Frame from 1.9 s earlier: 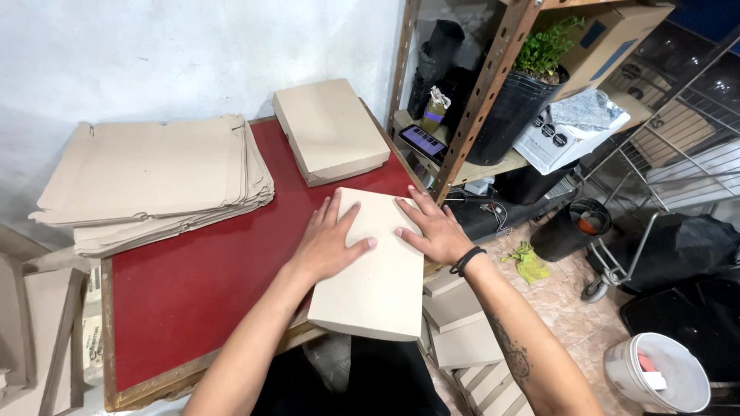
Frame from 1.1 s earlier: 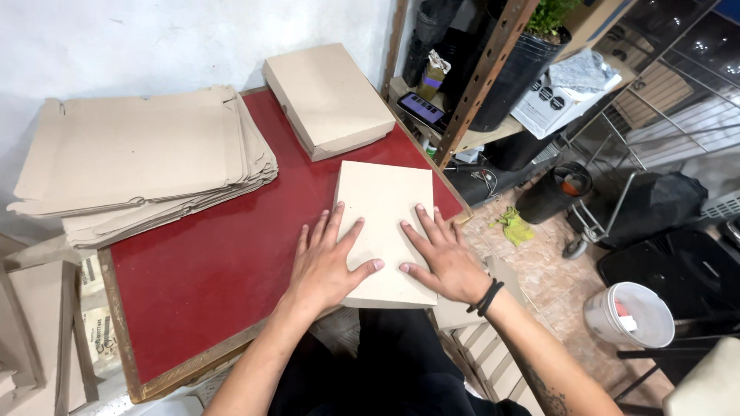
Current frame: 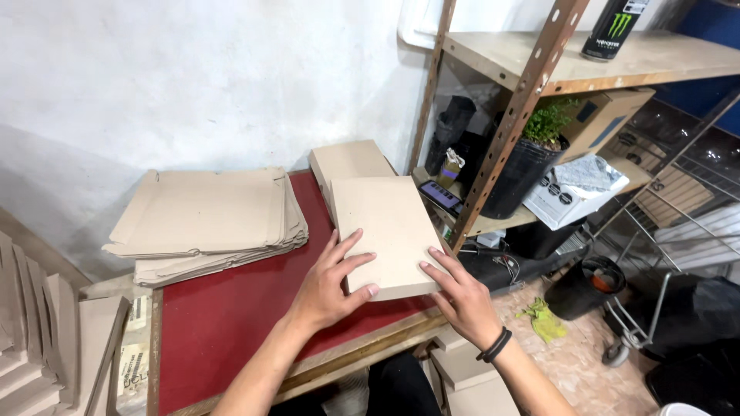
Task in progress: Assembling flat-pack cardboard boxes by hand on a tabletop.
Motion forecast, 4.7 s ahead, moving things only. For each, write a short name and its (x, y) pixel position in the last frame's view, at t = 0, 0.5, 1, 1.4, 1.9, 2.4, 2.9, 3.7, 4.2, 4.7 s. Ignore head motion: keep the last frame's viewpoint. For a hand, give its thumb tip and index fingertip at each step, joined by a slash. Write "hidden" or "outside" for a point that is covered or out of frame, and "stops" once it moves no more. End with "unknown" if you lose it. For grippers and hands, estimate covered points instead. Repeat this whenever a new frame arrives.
closed cardboard box: (385, 233) (364, 177) (358, 172) stops
die-cut cardboard box blank: (202, 213) (202, 213) (202, 213) (202, 213) (202, 213) (202, 213) (205, 212) (250, 257) (302, 303) (335, 298)
left hand: (376, 290)/(374, 258) (366, 214)/(359, 194) (356, 199)/(348, 187) (362, 209)/(345, 186) (331, 221)/(327, 201) (237, 249)/(239, 239) (237, 239)/(236, 239) (292, 285)/(300, 277) (354, 333)/(361, 324) (300, 307)/(302, 294)
right hand: (435, 291)/(423, 264) (410, 218)/(399, 194) (405, 199)/(398, 180) (398, 203)/(403, 177) (399, 203)/(414, 178) (384, 224)/(393, 202) (358, 254)/(358, 240) (356, 252)/(347, 245) (346, 275)/(344, 254) (375, 272)/(374, 255)

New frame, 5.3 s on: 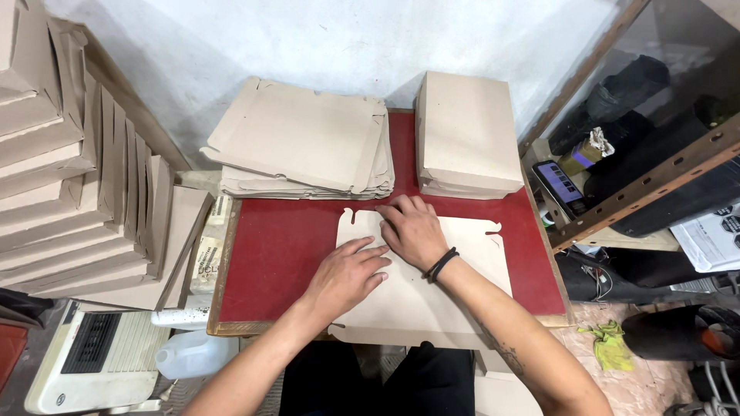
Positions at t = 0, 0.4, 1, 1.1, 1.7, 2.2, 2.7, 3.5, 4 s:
die-cut cardboard box blank: (421, 277) (423, 278) (421, 275) (423, 276) (427, 278) (427, 280) (425, 284) (419, 297) (420, 297)
left hand: (385, 276)/(388, 263) (362, 261)/(364, 241) (345, 223)/(351, 218) (346, 222)/(353, 218) (359, 222)/(367, 220) (364, 219)/(372, 213) (351, 234)/(350, 220) (357, 253)/(357, 207) (360, 220)/(367, 212)
right hand: (384, 226)/(380, 211) (382, 225)/(377, 216) (383, 223)/(372, 220) (383, 224)/(371, 222) (386, 227)/(374, 222) (389, 224)/(381, 219) (408, 213)/(405, 208) (387, 225)/(376, 211) (388, 224)/(377, 220)

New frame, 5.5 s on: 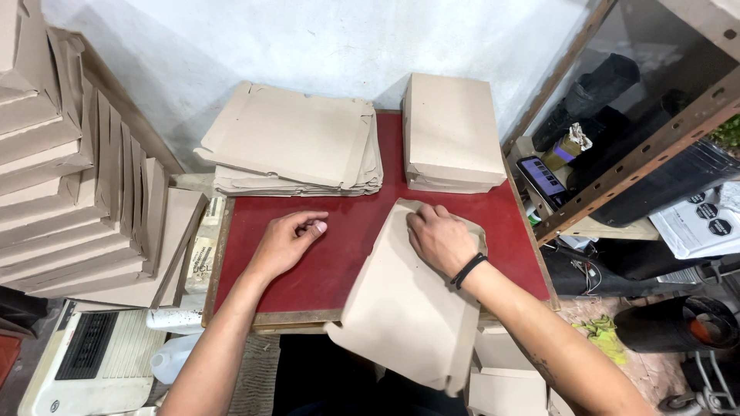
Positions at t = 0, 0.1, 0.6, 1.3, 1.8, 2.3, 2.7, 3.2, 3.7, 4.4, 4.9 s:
die-cut cardboard box blank: (414, 289) (398, 290) (390, 275) (401, 278) (405, 278) (408, 278) (408, 278) (412, 279) (397, 284) stops
left hand: (323, 227)/(327, 214) (321, 226)/(323, 214) (316, 243)/(319, 212) (327, 227)/(334, 218) (344, 226)/(350, 221) (346, 222)/(353, 219) (347, 220)/(354, 214) (312, 227)/(313, 213) (333, 229)/(329, 217) (337, 229)/(339, 210) (336, 215)/(342, 212)
right hand: (408, 229)/(415, 221) (414, 238)/(429, 227) (412, 238)/(423, 232) (367, 234)/(358, 228) (367, 232)/(359, 228) (367, 228)/(361, 225) (367, 228)/(364, 226) (407, 212)/(410, 210) (389, 251)/(394, 231) (367, 219)/(364, 217) (365, 218)/(363, 218)

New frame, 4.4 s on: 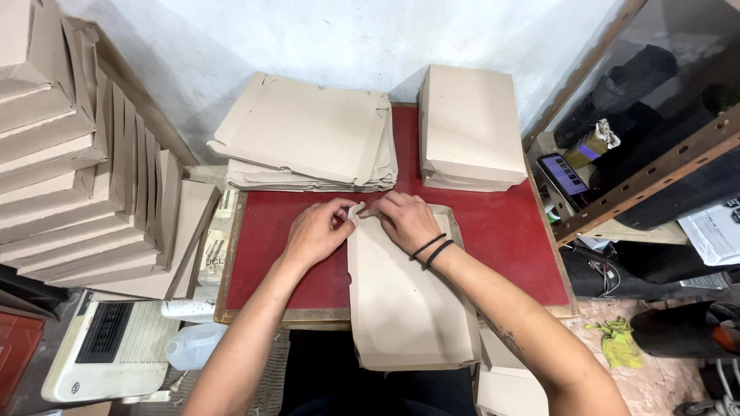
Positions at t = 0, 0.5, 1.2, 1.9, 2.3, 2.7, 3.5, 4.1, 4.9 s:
die-cut cardboard box blank: (410, 285) (410, 286) (415, 286) (394, 274) (399, 264) (407, 264) (415, 264) (418, 268) (415, 261)
left hand: (352, 226)/(353, 206) (350, 211)/(356, 208) (364, 209)/(367, 207) (329, 217)/(331, 204) (333, 224)/(337, 212) (333, 183)/(335, 172) (343, 174)/(338, 175) (346, 176)/(340, 175) (336, 152)/(323, 139)
right hand: (381, 216)/(378, 213) (379, 215)/(378, 215) (380, 216)/(378, 211) (424, 214)/(424, 205) (405, 249)/(409, 233) (404, 247)/(399, 232) (409, 247)/(398, 234) (417, 250)/(410, 238) (497, 230)/(487, 215)

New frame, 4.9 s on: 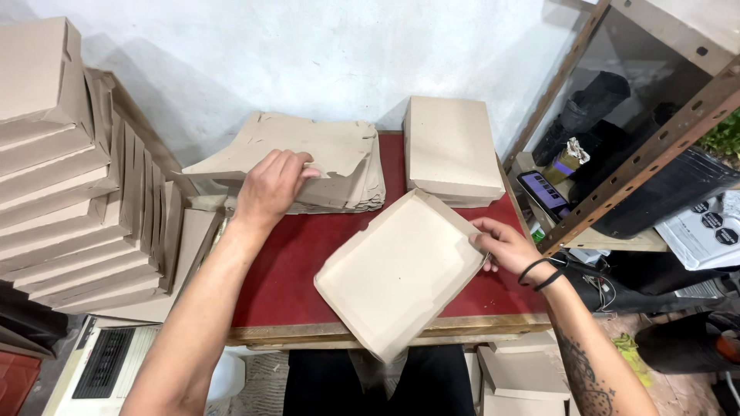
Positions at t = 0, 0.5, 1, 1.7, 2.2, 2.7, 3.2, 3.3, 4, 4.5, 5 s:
die-cut cardboard box blank: (401, 275) (345, 220) (334, 173) (315, 161) stops
die-cut cardboard box blank: (289, 150) (278, 149) (258, 133) (387, 279) (402, 280) (411, 283) (409, 284) (411, 285) (415, 284) (412, 283) (414, 298)
left hand: (317, 173)/(306, 162) (274, 174)/(282, 166) (272, 177)/(289, 167) (405, 336)/(406, 315) (334, 258)/(321, 221) (335, 258)/(332, 225) (332, 239)/(340, 234) (334, 238)/(342, 235) (339, 236)/(347, 228) (318, 257)/(317, 243) (323, 280)/(321, 255)
right hand: (474, 240)/(465, 227) (411, 224)/(412, 207) (386, 177)/(389, 171) (447, 237)/(443, 224) (399, 243)/(395, 226) (370, 243)/(364, 231) (369, 243)/(357, 238) (369, 243)/(357, 238) (370, 239)/(360, 234) (384, 234)/(387, 224) (381, 262)/(385, 254)

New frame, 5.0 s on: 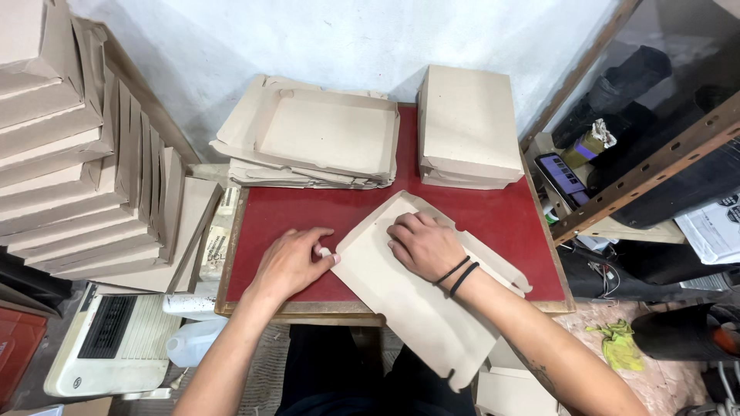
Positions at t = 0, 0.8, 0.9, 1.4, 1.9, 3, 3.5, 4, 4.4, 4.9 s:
die-cut cardboard box blank: (425, 282) (410, 290) (411, 289) (412, 290) (416, 290) (383, 272) (396, 266) (412, 274) (413, 277) (419, 278)
left hand: (332, 260)/(331, 233) (349, 231)/(351, 201) (347, 228)/(351, 202) (355, 211)/(362, 204) (359, 210)/(366, 202) (306, 231)/(301, 217) (313, 244)/(313, 215) (329, 239)/(334, 218) (335, 233)/(343, 222) (348, 228)/(354, 220)
right hand: (392, 244)/(397, 235) (381, 219)/(368, 206) (378, 219)/(368, 212) (379, 220)/(371, 216) (380, 218)/(374, 214) (422, 221)/(428, 212) (398, 251)/(402, 240) (367, 227)/(357, 215) (365, 228)/(363, 227) (366, 228)/(363, 226)

